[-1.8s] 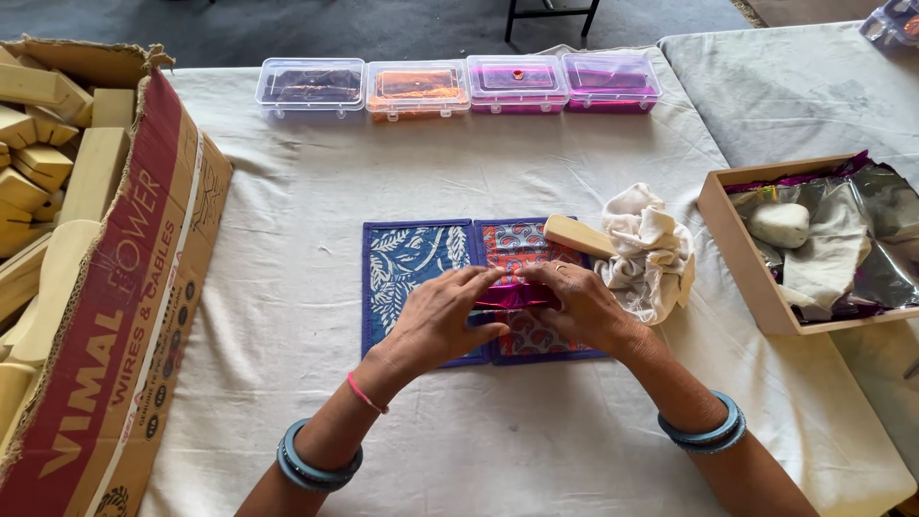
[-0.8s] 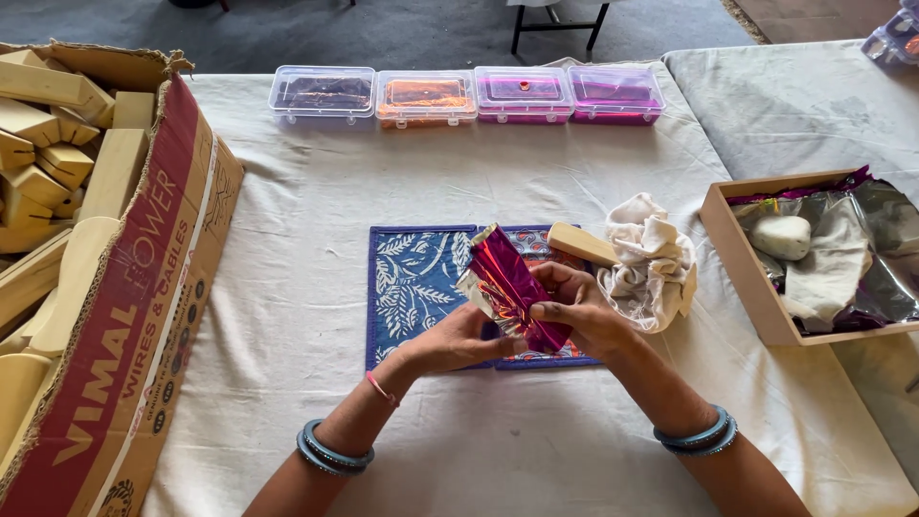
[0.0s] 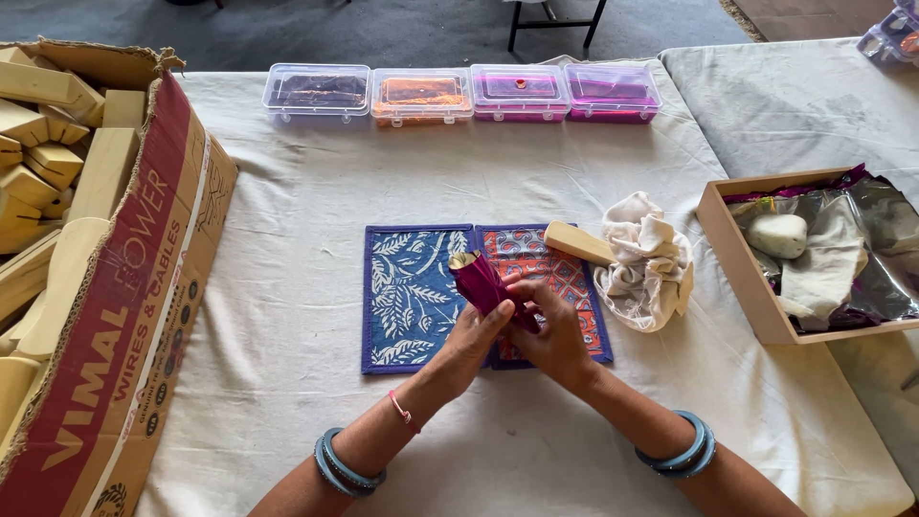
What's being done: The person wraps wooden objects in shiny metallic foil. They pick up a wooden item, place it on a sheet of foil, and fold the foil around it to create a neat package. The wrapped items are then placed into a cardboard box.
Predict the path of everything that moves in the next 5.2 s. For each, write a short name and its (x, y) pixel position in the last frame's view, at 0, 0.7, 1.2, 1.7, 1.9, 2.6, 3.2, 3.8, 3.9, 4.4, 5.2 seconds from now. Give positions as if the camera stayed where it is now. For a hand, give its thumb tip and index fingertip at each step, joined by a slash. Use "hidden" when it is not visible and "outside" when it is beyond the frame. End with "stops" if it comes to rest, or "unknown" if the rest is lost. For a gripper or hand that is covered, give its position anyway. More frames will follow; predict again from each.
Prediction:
magenta foil-wrapped block: (491, 292) (465, 302) (448, 301) (448, 305) (460, 311) (478, 280) (424, 216) (423, 212) stops
left hand: (507, 306)/(520, 284) (465, 276)/(477, 262) (438, 264)/(455, 257) (443, 269)/(462, 263) (464, 277)/(476, 271) (404, 261)/(432, 258) (486, 310)/(478, 306) (489, 317)/(482, 310) (489, 317)/(482, 310) (488, 316)/(479, 312) (437, 238)/(427, 200)
right hand: (504, 324)/(510, 292) (501, 316)/(506, 283) (487, 348)/(481, 315) (491, 347)/(476, 312) (481, 351)/(473, 324) (500, 320)/(498, 289) (450, 235)/(452, 212) (446, 235)/(444, 194) (450, 238)/(448, 189) (445, 218)/(446, 201) (451, 205)/(454, 196)

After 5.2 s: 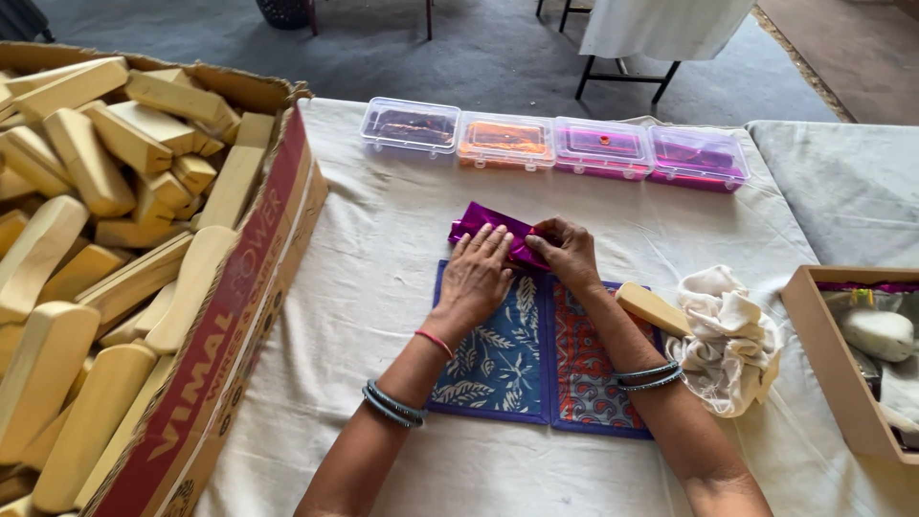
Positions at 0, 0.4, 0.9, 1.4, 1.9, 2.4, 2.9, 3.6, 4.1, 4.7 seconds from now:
magenta foil-wrapped block: (501, 237) (508, 238) (508, 238) (503, 245) (504, 251) (497, 258) (499, 251) (517, 228) (516, 230) (531, 253)
left hand: (512, 270)/(507, 232) (511, 256)/(495, 219) (495, 227)/(462, 203) (472, 229)/(467, 235) (471, 236)/(470, 238) (472, 249)/(471, 250) (471, 243)/(475, 242) (459, 225)/(454, 213) (461, 230)/(458, 218) (458, 229)/(459, 219)
right hand: (528, 239)/(533, 230) (533, 234)/(535, 227) (531, 238)/(532, 230) (525, 241)/(527, 232) (522, 244)/(526, 232) (520, 257)/(517, 258) (517, 266)/(516, 243) (533, 247)/(542, 214) (549, 222)/(562, 200) (666, 275)/(682, 247)

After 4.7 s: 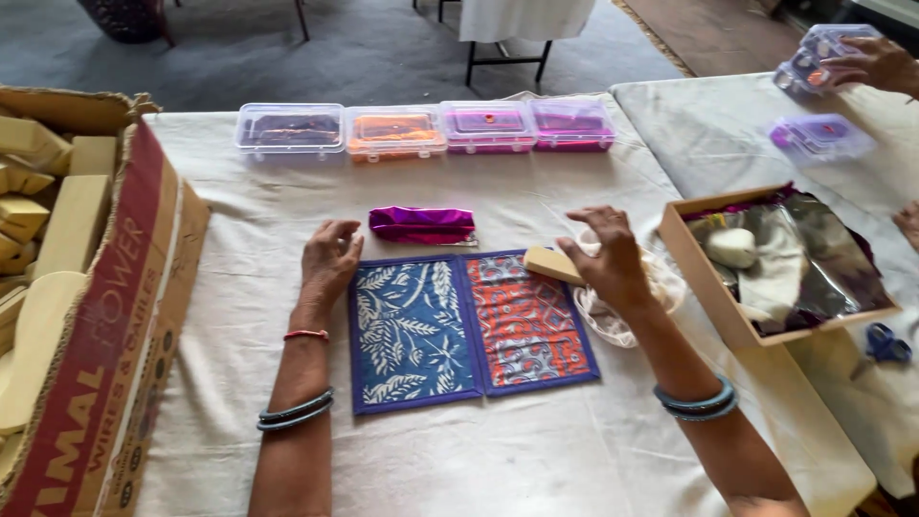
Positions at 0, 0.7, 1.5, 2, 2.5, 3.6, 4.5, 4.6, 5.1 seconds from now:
bare wooden block: (559, 267) (516, 296) (492, 352) (494, 350) (495, 350) (510, 322) (504, 329) stops
crumpled white cloth: (632, 294) (637, 300) (654, 325) (654, 325) (654, 325) hidden hidden hidden hidden
left hand: (359, 236)/(358, 226) (410, 315)/(392, 287) (463, 396)/(461, 341) outside unknown
right hand: (559, 243)/(567, 215) (517, 316)/(519, 286) (494, 367)/(490, 324) (507, 364)/(501, 319) (510, 362)/(504, 321) (533, 326)/(527, 299) (528, 333)/(522, 300) stops

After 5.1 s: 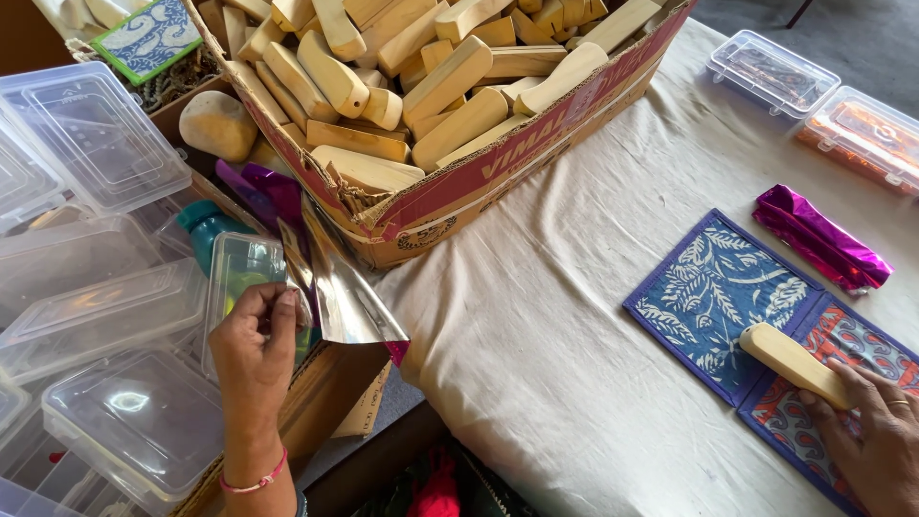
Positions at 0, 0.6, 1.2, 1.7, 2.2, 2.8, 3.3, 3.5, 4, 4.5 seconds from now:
bare wooden block: (803, 368) (782, 360) stops
magenta and silver foil sheet: (337, 283) (330, 281) (320, 273) (350, 279) (365, 274) (387, 303) (389, 290) (398, 294) (396, 273) (415, 260)
bunch of colored foil sheets: (309, 261) (303, 263) (282, 250) (276, 244) (286, 241) (290, 241) (292, 238) (295, 238) (299, 251) (306, 252)
left hand: (292, 291)/(293, 296) (304, 292)/(293, 311) (308, 283)/(296, 305) (306, 282)/(273, 254) (385, 295)/(382, 259) (372, 283)/(369, 256) (398, 292)/(373, 253) (394, 292)/(381, 270) (389, 299)/(375, 286) (388, 288)/(374, 279)
right hand: (808, 402)/(836, 370) (726, 379)/(769, 340) (362, 321)/(372, 308) (402, 300)/(406, 298) (408, 311)/(422, 308) (418, 291)/(416, 292) (424, 284)/(418, 289) (422, 290)/(416, 292) (445, 261)/(441, 266) (475, 245)/(472, 241)

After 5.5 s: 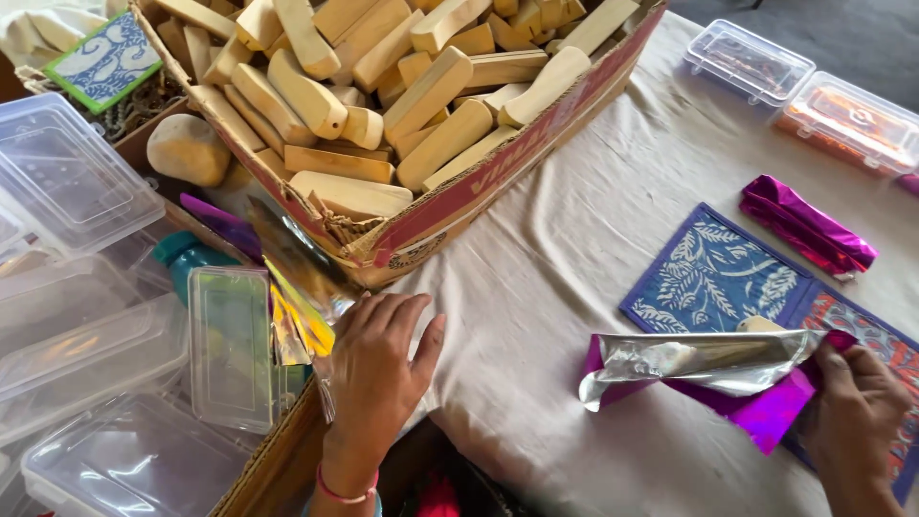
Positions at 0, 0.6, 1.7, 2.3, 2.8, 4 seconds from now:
magenta and silver foil sheet: (711, 373) (671, 388) (742, 347) (720, 326) (664, 334) (700, 372)
bunch of colored foil sheets: (294, 294) (299, 324) hidden hidden hidden hidden
left hand: (437, 318)/(422, 299) (412, 372)/(409, 353) (711, 271)/(692, 277) (671, 255)/(683, 253) (678, 263)/(716, 292) (703, 271)/(709, 320)
right hand: (828, 348)/(818, 357) (801, 357)/(795, 372) (860, 388)/(846, 385) (796, 436)/(811, 418) (737, 411)/(755, 376) (773, 400)/(792, 375)

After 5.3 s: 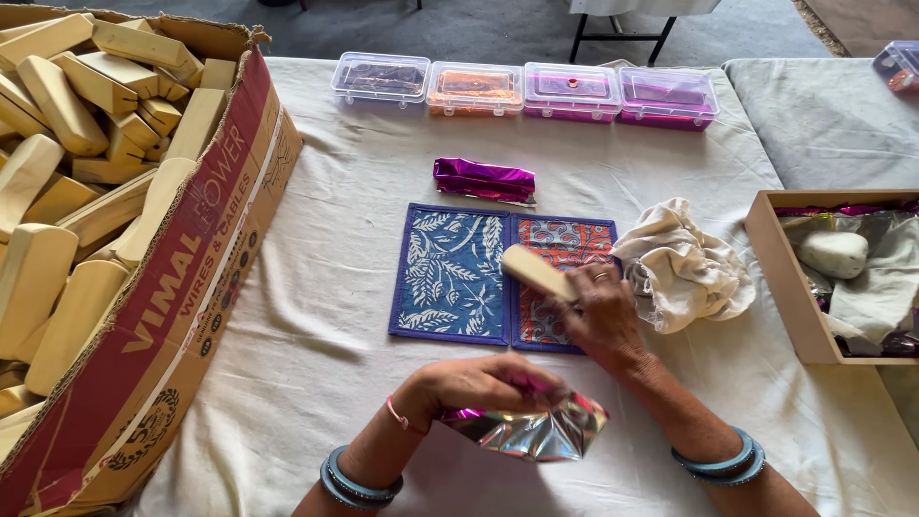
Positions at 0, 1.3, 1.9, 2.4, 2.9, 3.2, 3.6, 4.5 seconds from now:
bare wooden block: (543, 276) (614, 244) (614, 244) (614, 244) (614, 244) (614, 244) (614, 244) (608, 233)
magenta and silver foil sheet: (524, 419) (498, 376) (512, 338) (521, 358) (507, 351) (512, 353) (507, 332) (516, 334)
left hand: (531, 412)/(565, 405) (512, 332)/(529, 328) (489, 292)/(499, 301) (494, 293)/(500, 306) (474, 284)/(476, 280) (481, 283)/(476, 264) (509, 331)/(528, 298) (537, 351)/(530, 300)
right hand: (552, 301)/(572, 275) (573, 361)/(530, 326) (584, 296)/(581, 277) (571, 327)/(550, 292) (546, 319)/(548, 285) (542, 325)/(546, 277) (541, 325)/(542, 280) (603, 253)/(615, 220)

